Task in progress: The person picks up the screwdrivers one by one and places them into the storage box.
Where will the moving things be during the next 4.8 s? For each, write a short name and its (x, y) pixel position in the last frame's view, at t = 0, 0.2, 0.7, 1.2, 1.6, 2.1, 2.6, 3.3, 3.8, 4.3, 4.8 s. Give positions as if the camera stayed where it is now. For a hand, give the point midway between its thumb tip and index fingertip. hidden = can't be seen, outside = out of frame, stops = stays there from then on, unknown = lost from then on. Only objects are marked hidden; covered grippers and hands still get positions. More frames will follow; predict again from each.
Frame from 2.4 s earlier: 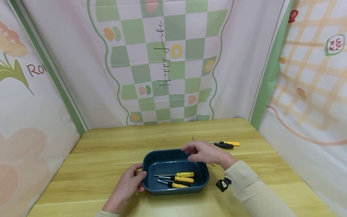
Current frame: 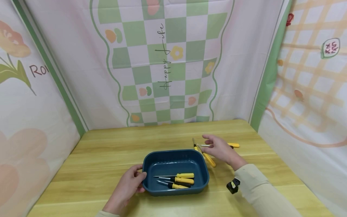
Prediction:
yellow and black flathead screwdriver: (207, 156) (207, 156) (207, 156) (207, 156) (205, 154) (205, 154) (206, 154) (207, 154) (209, 153) (209, 150) (209, 148)
right hand: (209, 142) (209, 142) (210, 146) (210, 149) (210, 152) (211, 153) (211, 153) (212, 154) (213, 152) (213, 150) (212, 147)

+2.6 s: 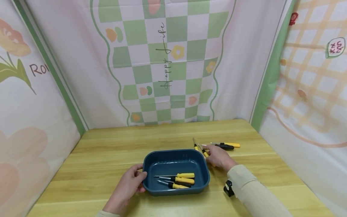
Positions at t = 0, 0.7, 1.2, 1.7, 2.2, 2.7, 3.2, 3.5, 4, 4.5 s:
yellow and black flathead screwdriver: (206, 155) (207, 155) (209, 154) (209, 152) (208, 150) (207, 149) (203, 147) (201, 147) (197, 148) (192, 150)
right hand: (212, 154) (213, 154) (214, 153) (214, 151) (213, 148) (211, 146) (207, 145) (206, 145) (202, 146) (197, 149)

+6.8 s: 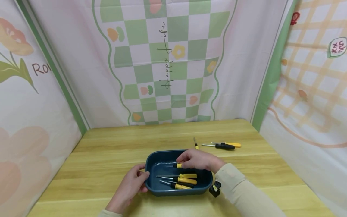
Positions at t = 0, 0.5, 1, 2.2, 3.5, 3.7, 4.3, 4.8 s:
yellow and black flathead screwdriver: (180, 165) (180, 167) (180, 167) (178, 172) stops
right hand: (186, 164) (186, 164) (187, 165) (187, 163) (193, 144) (196, 142) (199, 140) (202, 139)

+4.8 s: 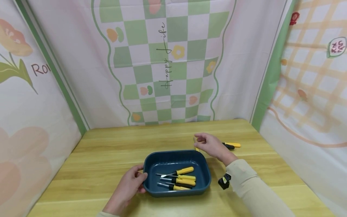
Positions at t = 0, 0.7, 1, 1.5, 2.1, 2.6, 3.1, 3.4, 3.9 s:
right hand: (201, 139) (203, 141) (203, 142) (203, 145) (204, 147) (203, 148) stops

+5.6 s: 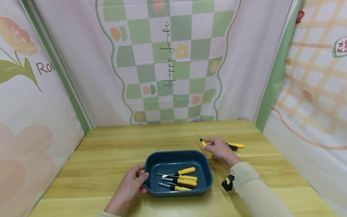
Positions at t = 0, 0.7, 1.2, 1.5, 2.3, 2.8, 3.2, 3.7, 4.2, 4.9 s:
yellow and black thin-shaft screwdriver: (204, 144) (203, 141) (201, 141) (200, 141) (194, 141) (191, 143) (187, 145) (183, 150) (181, 153) (179, 159)
right hand: (211, 144) (210, 141) (208, 140) (207, 140) (201, 141) (198, 142) (194, 145) (191, 149) (189, 152) (188, 158)

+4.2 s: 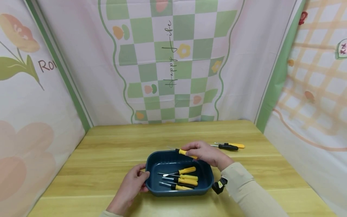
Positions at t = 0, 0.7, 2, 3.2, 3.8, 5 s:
yellow and black thin-shaft screwdriver: (183, 152) (181, 158) (181, 163) stops
right hand: (190, 151) (189, 156) (190, 158) (190, 156) (190, 150) (205, 139)

